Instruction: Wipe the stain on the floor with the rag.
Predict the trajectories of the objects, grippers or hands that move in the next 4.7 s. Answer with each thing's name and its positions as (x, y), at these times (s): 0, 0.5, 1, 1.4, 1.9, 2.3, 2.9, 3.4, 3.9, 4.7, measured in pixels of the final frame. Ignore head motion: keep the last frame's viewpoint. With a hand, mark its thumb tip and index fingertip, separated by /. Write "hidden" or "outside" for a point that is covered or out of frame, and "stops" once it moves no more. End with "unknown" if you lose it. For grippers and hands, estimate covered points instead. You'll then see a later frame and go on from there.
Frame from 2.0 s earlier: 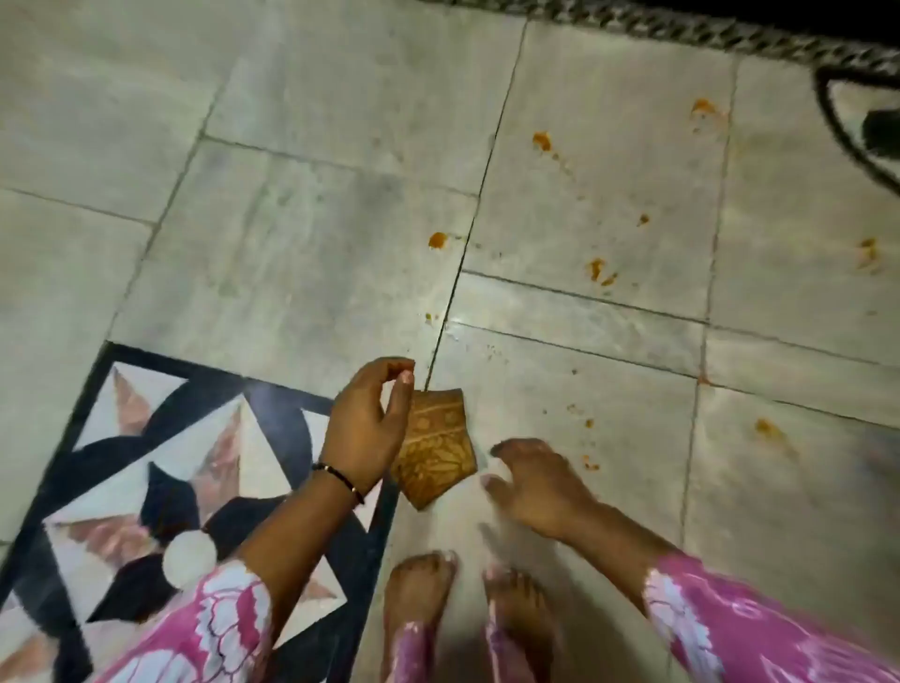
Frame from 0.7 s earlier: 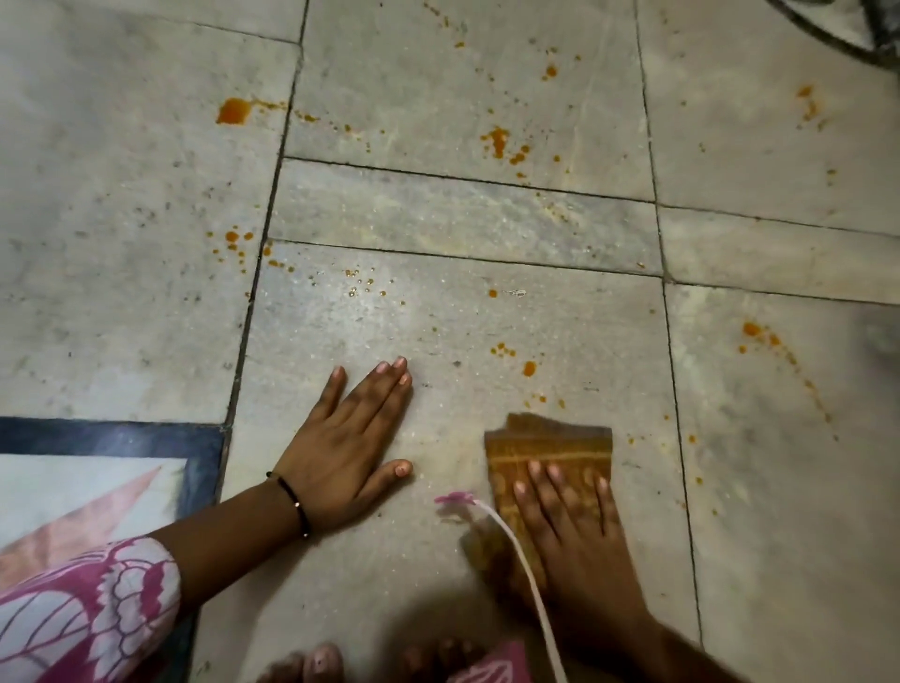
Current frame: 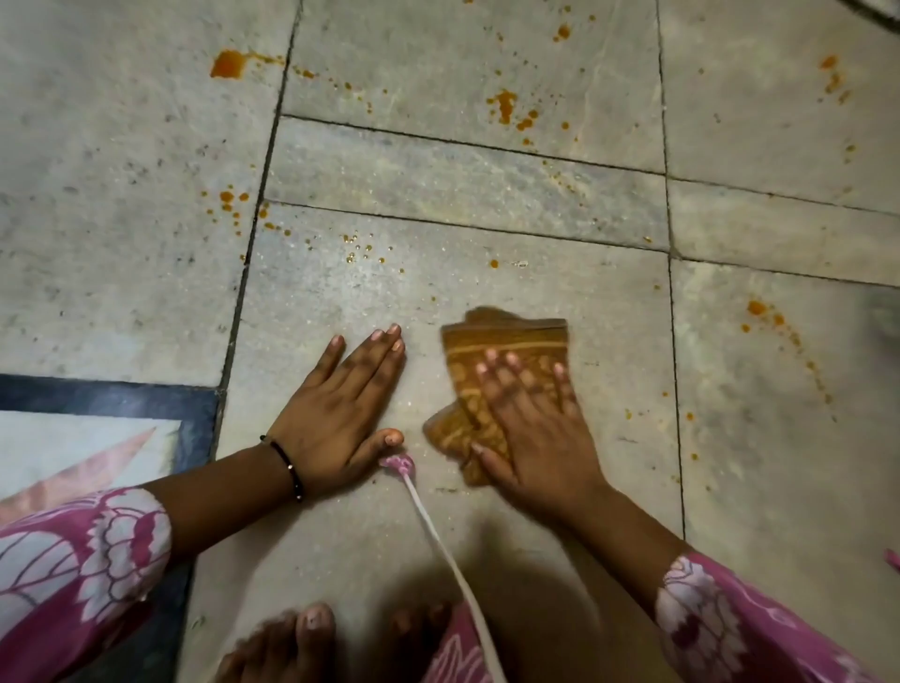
brown and yellow patterned rag: (503, 394) (541, 355) (523, 367) (494, 344) (522, 316) (489, 316) (526, 367) (638, 421) (662, 431) (686, 429)
left hand: (406, 420)/(398, 346) (404, 413)/(397, 341) (347, 405)/(331, 341) (347, 408)/(333, 344) (347, 407)/(333, 340) (346, 409)/(336, 340) (357, 409)/(357, 340) (460, 449)/(473, 379) stops
right hand: (474, 435)/(489, 361) (498, 395)/(522, 330) (482, 411)/(505, 341) (459, 385)/(478, 317) (476, 353)/(506, 288) (442, 360)/(484, 273) (481, 399)/(520, 335) (587, 435)/(634, 387) (614, 449)/(654, 400) (638, 434)/(678, 390)

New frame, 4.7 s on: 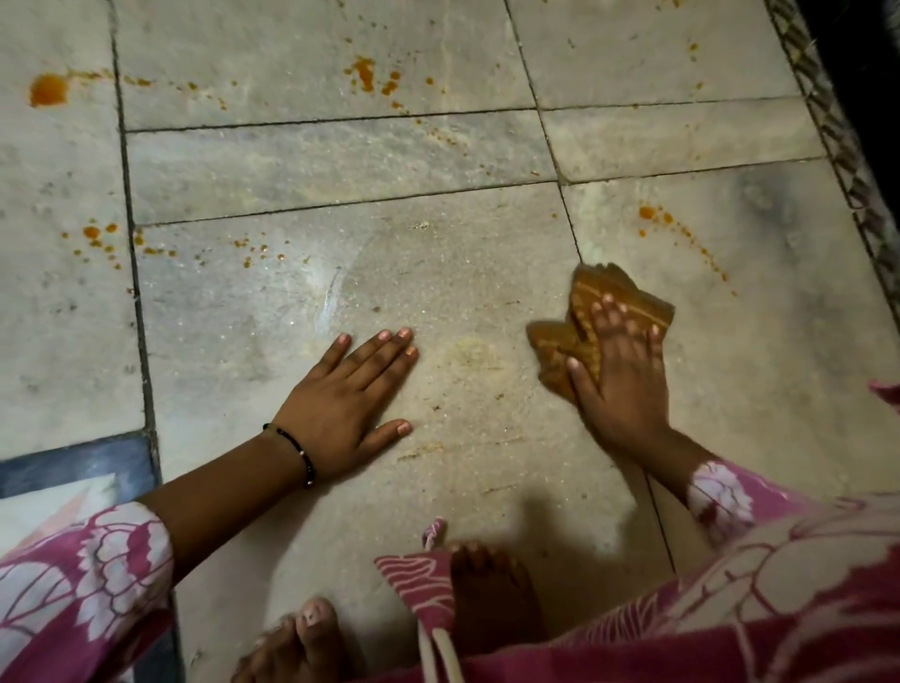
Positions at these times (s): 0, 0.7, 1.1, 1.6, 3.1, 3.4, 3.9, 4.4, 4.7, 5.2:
brown and yellow patterned rag: (605, 334) (490, 363) (471, 278) (407, 342) (433, 409) (492, 321) (517, 297) (421, 252) (347, 377) (292, 339)
left hand: (410, 417)/(408, 348) (384, 411)/(375, 334) (331, 412)/(314, 336) (299, 393)/(277, 325) (279, 410)/(241, 338) (279, 410)/(240, 336) (284, 405)/(243, 335) (249, 393)/(205, 335) (230, 391)/(199, 326) (231, 328)/(183, 270)
right hand: (570, 352)/(596, 303) (492, 408)/(480, 337) (443, 315)/(455, 248) (405, 397)/(374, 320) (418, 459)/(416, 384) (459, 365)/(474, 299) (485, 330)/(500, 271) (407, 292)/(397, 237) (366, 429)/(326, 377) (319, 399)/(267, 337)

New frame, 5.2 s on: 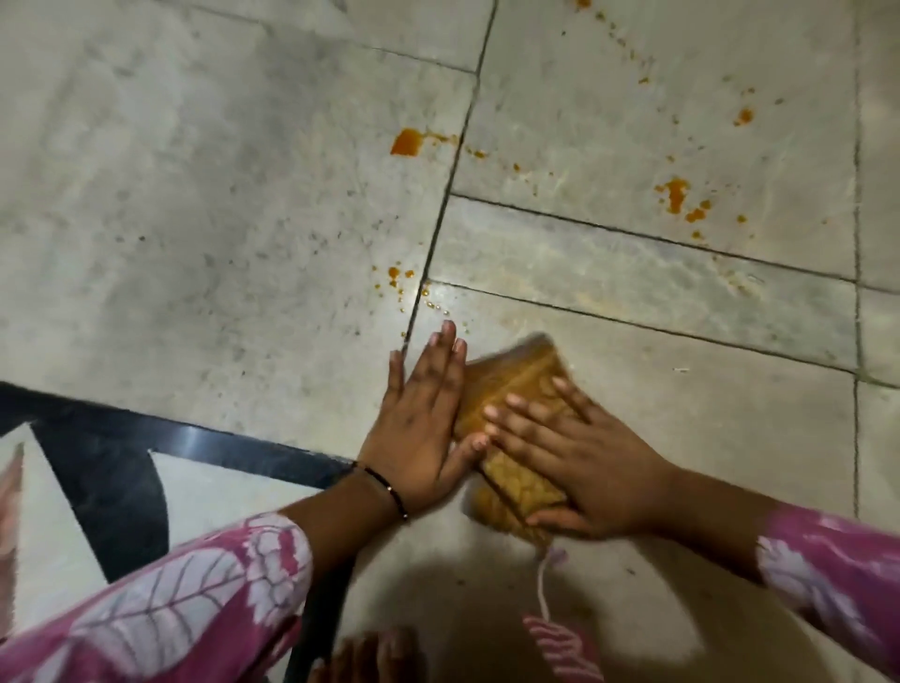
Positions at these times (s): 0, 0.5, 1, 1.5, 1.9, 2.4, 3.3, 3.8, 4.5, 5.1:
brown and yellow patterned rag: (517, 434) (497, 443) (452, 416) (415, 358) (416, 344) (451, 379) (556, 334) (534, 300) (496, 412) (444, 330)
left hand: (488, 418)/(458, 339) (423, 391)/(383, 319) (387, 418)/(346, 340) (388, 414)/(340, 338) (393, 418)/(347, 339) (392, 419)/(349, 339) (392, 418)/(356, 343) stops
right hand: (524, 507)/(495, 420) (497, 530)/(473, 441) (466, 481)/(420, 408) (427, 409)/(388, 349) (432, 403)/(389, 341) (458, 437)/(426, 368) (532, 392)/(526, 311) (512, 349)/(509, 276) (503, 473)/(472, 402) (464, 384)/(425, 326)

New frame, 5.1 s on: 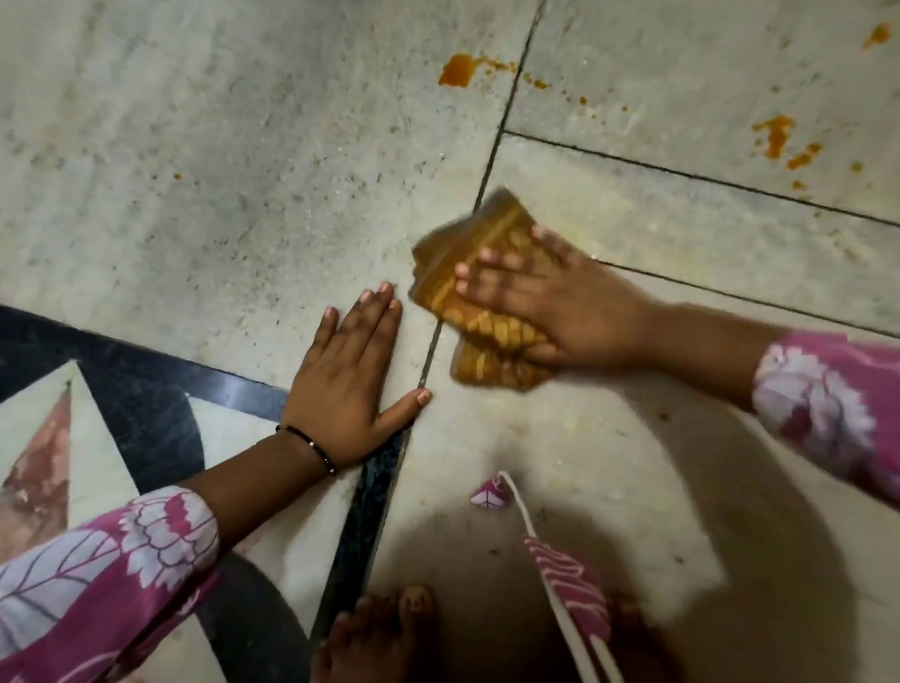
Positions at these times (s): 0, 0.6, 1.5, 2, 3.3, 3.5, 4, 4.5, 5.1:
brown and yellow patterned rag: (489, 289) (505, 208) (826, 528) (868, 554) outside outside outside outside outside
left hand: (427, 382)/(395, 299) (427, 380)/(393, 301) (598, 418)/(622, 323) (617, 432)/(623, 324) outside outside outside stops
right hand: (508, 350)/(468, 283) (484, 254)/(491, 175) (841, 598)/(813, 501) (870, 633)/(839, 539) outside outside outside outside outside

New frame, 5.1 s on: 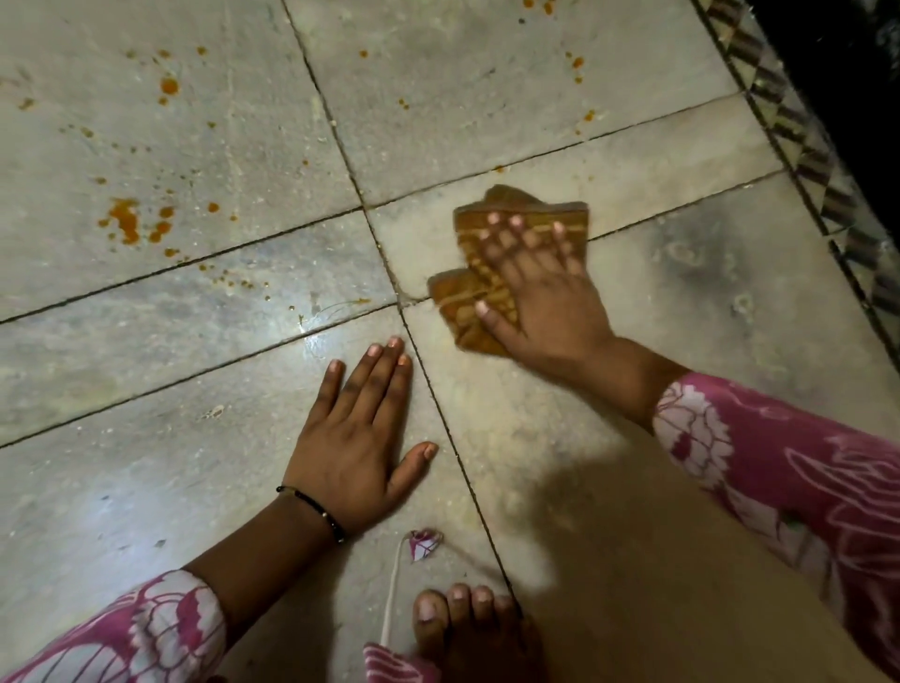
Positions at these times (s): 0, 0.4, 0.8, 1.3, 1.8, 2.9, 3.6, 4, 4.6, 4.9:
brown and yellow patterned rag: (512, 270) (625, 301) (534, 411) (516, 326) (590, 276) (582, 309) (608, 347) (515, 411) (362, 359) (433, 294)
left hand: (431, 438)/(404, 357) (431, 438)/(405, 359) (430, 436)/(404, 358) (433, 436)/(404, 358) (433, 439)/(405, 358) (434, 433)/(407, 354) (431, 436)/(405, 357) (431, 436)/(405, 357) (285, 376)/(244, 321) (290, 430)/(247, 349)
right hand: (476, 299)/(490, 231) (592, 328)/(612, 262) (504, 461)/(512, 381) (480, 366)/(501, 289) (544, 299)/(579, 239) (650, 234)/(590, 244) (580, 368)/(607, 296) (485, 461)/(485, 374) (324, 368)/(306, 316) (393, 308)/(421, 239)

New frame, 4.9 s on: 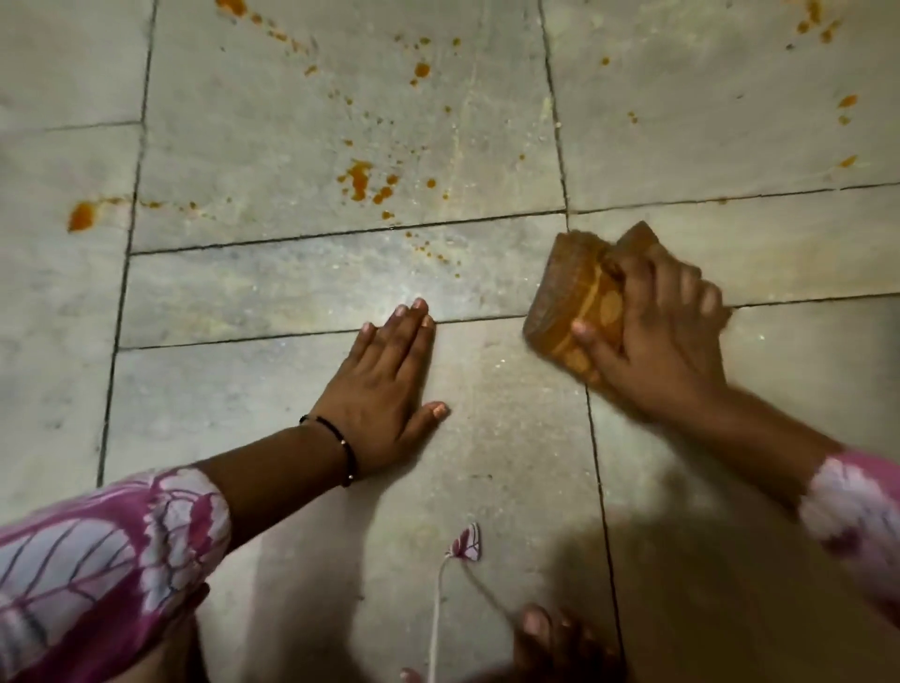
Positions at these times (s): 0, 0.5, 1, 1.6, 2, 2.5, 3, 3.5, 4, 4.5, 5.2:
brown and yellow patterned rag: (619, 313) (626, 309) (451, 232) (437, 237) (373, 322) (529, 320) (527, 367) (429, 381) (384, 296) (372, 299) (429, 164)
left hand: (446, 402)/(426, 317) (249, 373)/(307, 300) (332, 308)/(340, 230) (315, 322)/(313, 248) (306, 320)/(309, 253) (309, 322)/(309, 251) (306, 320)/(308, 250) (304, 318)/(308, 252) (306, 322)/(308, 251) (305, 320)/(301, 246) (305, 322)/(288, 238)
right hand: (575, 316)/(619, 254) (615, 372)/(603, 286) (423, 286)/(414, 228) (407, 244)/(434, 188) (332, 334)/(349, 275) (494, 299)/(548, 256) (497, 372)/(518, 311) (402, 397)/(425, 323) (350, 307)/(363, 250) (329, 314)/(344, 255) (392, 161)/(428, 114)

